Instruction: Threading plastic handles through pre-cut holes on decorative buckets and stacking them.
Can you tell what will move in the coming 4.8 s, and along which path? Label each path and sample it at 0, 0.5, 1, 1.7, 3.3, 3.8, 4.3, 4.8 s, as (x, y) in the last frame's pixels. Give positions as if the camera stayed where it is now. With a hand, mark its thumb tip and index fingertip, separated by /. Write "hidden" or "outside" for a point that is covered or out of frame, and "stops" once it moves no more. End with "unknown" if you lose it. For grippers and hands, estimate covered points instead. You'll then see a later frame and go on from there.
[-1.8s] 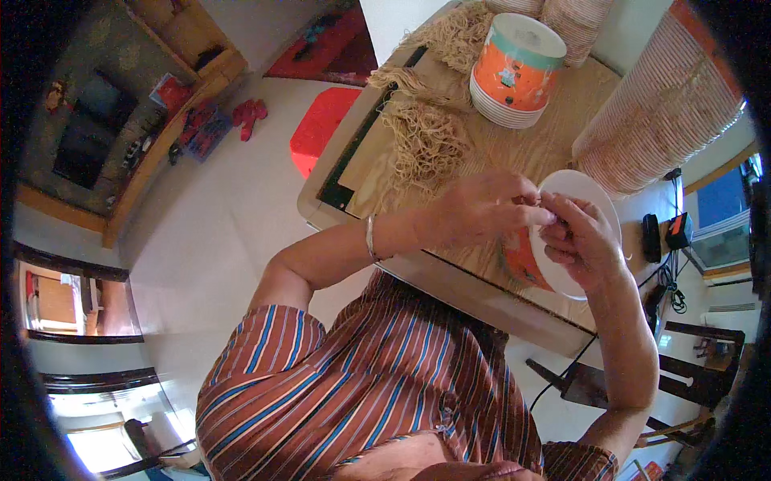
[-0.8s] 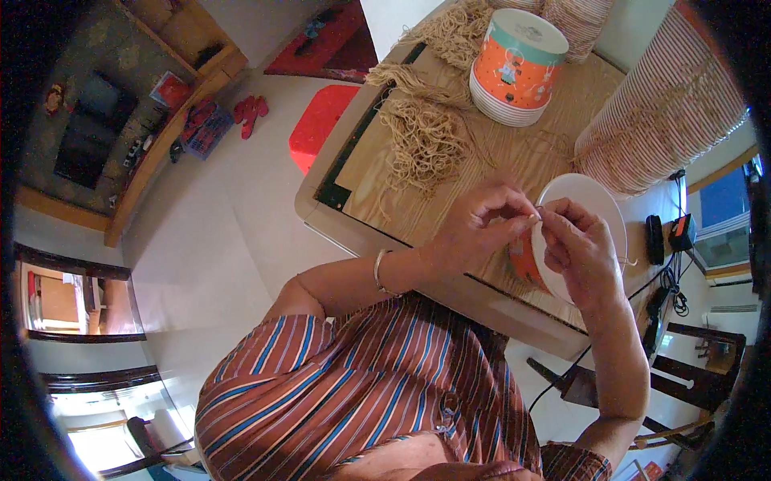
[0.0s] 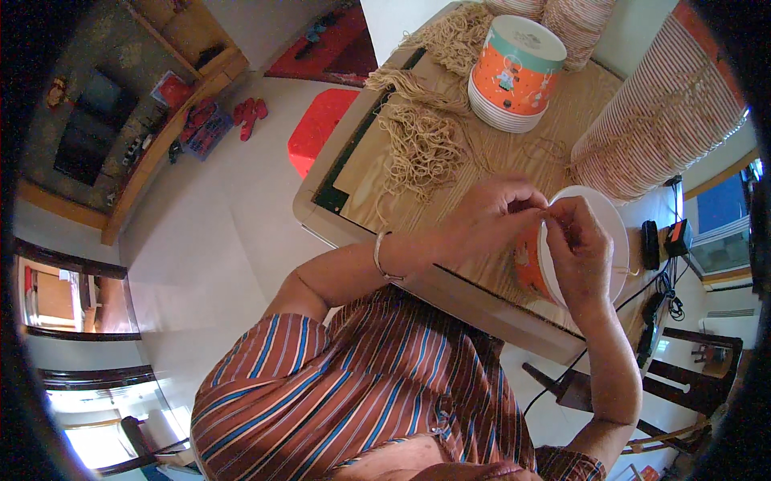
tan twine handle: (539, 215) (541, 218) (543, 221) (548, 223) (554, 225) stops
left hand: (538, 213)/(540, 207) (534, 224)/(541, 216) (536, 223)/(541, 218) (535, 234)/(538, 221) (543, 223)/(548, 223) (544, 231)/(545, 227) (549, 237)/(547, 229) (547, 225)/(550, 224)
right hand: (553, 222)/(554, 217) (552, 219)/(555, 214) (555, 219)/(550, 225) (557, 229)/(559, 226) (563, 236)/(562, 222) (561, 238)/(560, 225) (564, 232)/(563, 235) (561, 237)/(559, 228)

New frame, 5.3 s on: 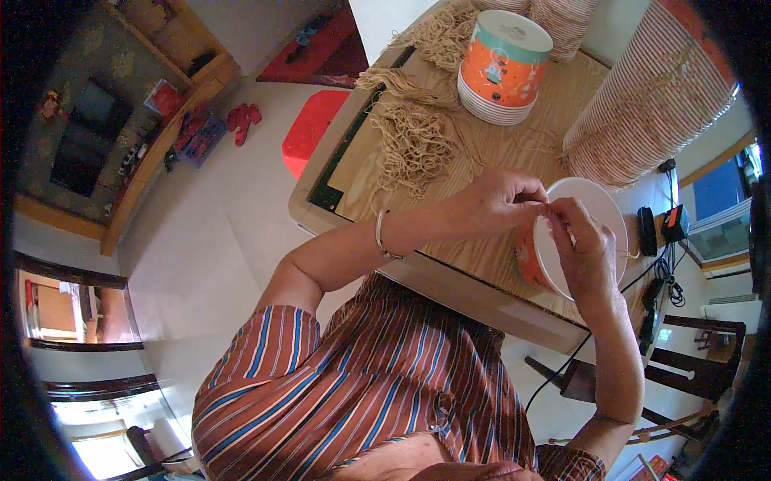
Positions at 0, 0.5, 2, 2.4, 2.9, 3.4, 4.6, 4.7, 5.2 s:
tan twine handle: (548, 207) (550, 217) (560, 225) (548, 218) (550, 211) (553, 215) (548, 211) (547, 210) (562, 221)
left hand: (546, 210)/(542, 209) (539, 221)/(538, 212) (539, 220)/(544, 215) (541, 219)/(544, 216) (543, 219)/(543, 216) (543, 220)/(543, 213) (539, 223)/(542, 209) (539, 225)/(542, 212) (534, 230)/(538, 222)
right hand: (553, 219)/(555, 210) (556, 211)/(553, 220) (576, 196)/(569, 213) (558, 222)/(555, 208) (561, 222)/(558, 212) (558, 213)/(564, 218) (553, 210)/(554, 218) (554, 208)/(556, 213) (578, 200)/(589, 192)

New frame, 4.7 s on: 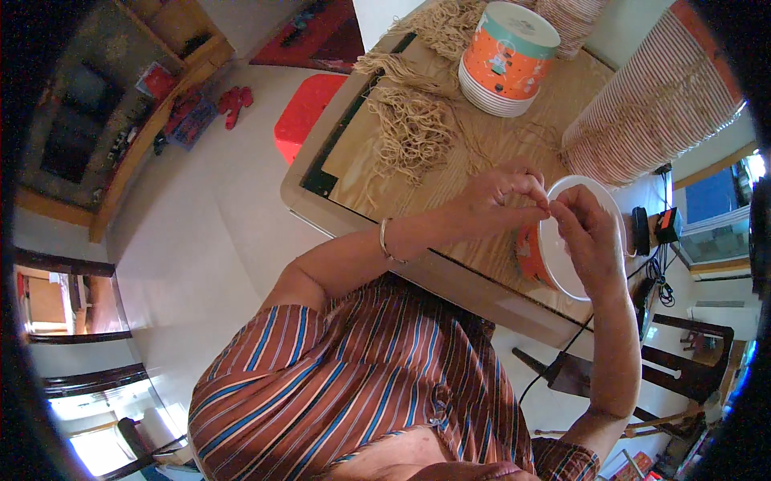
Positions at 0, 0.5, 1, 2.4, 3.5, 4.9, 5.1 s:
orange paper bucket: (571, 238) (577, 240) (579, 254) (577, 264) hidden hidden hidden
tan twine handle: (549, 207) (564, 219) (600, 216) hidden hidden hidden hidden
right hand: (557, 205)/(558, 210) (583, 200)/(594, 193) (654, 220)/(652, 222) (605, 287)/(603, 308) unknown

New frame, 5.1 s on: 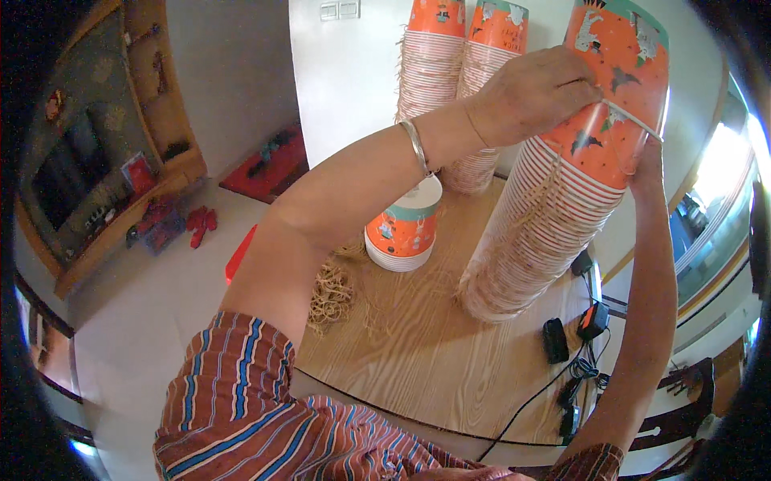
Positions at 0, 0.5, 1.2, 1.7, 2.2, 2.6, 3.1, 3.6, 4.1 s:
orange paper bucket: (618, 64) (627, 79) (609, 101) (605, 106) (602, 106) (600, 109) (595, 113) (600, 126) (600, 126)
left hand: (583, 103)/(600, 99) (569, 136)/(588, 130) (554, 153)/(569, 151) (547, 157)/(561, 153) (540, 155)/(566, 143) (536, 160)/(566, 145) (542, 184)/(563, 173) (464, 172)/(462, 141) (438, 210)/(422, 154)
right hand: (636, 122)/(627, 108) (640, 141)/(638, 131) (629, 146)/(619, 134) (625, 148)/(615, 139) (623, 153)/(614, 140) (621, 153)/(611, 145) (628, 202)/(634, 181) (609, 260)/(606, 240) (441, 334)/(433, 314)

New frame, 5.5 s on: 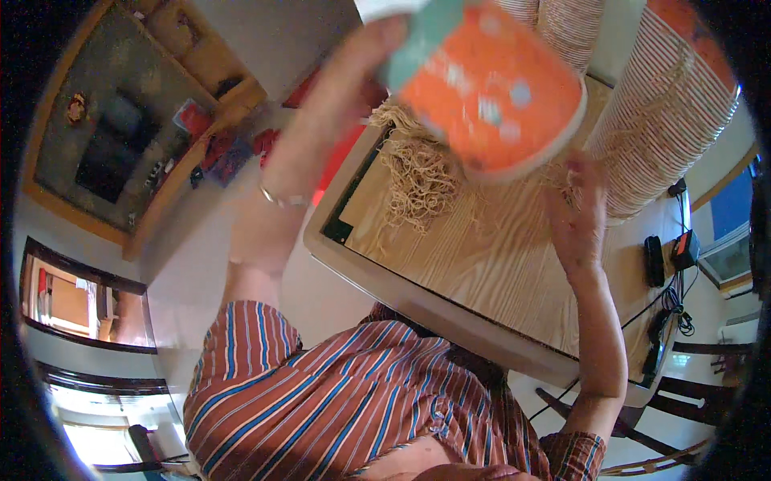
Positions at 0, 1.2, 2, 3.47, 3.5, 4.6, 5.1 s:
orange paper bucket: (488, 87) (581, 248) (581, 260) stops
tan twine handle: hidden hidden (445, 243) (451, 239) (454, 239) (476, 202) (538, 213)
left hand: (370, 35)/(401, 28) (394, 251)/(394, 242) (442, 248)/(436, 242) (425, 237)/(433, 230) (427, 237)/(434, 230) (441, 218)/(447, 212) (450, 211)/(458, 207)
right hand: (542, 194)/(560, 155) (620, 213)/(623, 200) (573, 281)/(569, 271) (476, 264)/(475, 253) (478, 264)/(475, 251) (511, 212)/(508, 204) (639, 244)/(633, 225)

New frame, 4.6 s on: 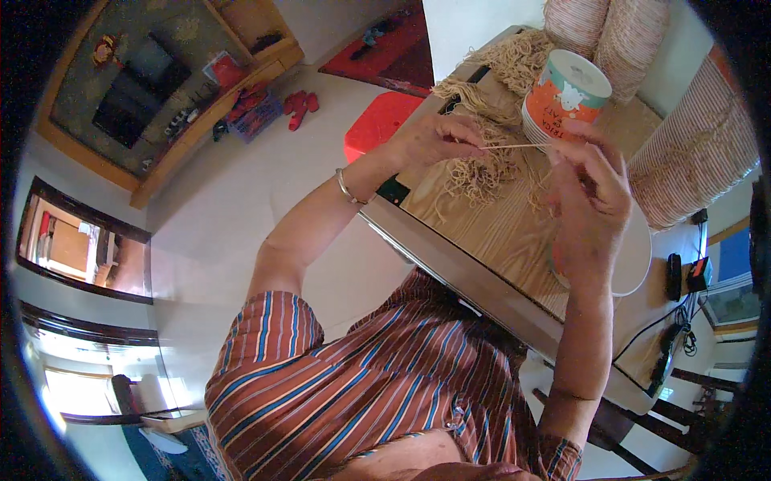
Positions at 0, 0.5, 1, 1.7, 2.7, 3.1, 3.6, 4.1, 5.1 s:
tan twine handle: (520, 147) (581, 171) (582, 174) (621, 222) (594, 217) (594, 211) (598, 225) (597, 212) (589, 208)
left hand: (477, 157)/(483, 154) (487, 153)/(496, 152) (520, 142)/(531, 140) (630, 211)/(625, 201) (593, 207)/(594, 202) (591, 199)/(593, 195) (611, 220)/(592, 218) (601, 208)/(594, 199) (583, 209)/(584, 199)
right hand: (557, 159)/(557, 150) (674, 222)/(672, 200) (705, 232)/(700, 217) (622, 210)/(629, 179) (593, 218)/(594, 206) (595, 216)/(597, 221) (601, 217)/(600, 222) (598, 215)/(600, 216) (595, 217)/(595, 214)

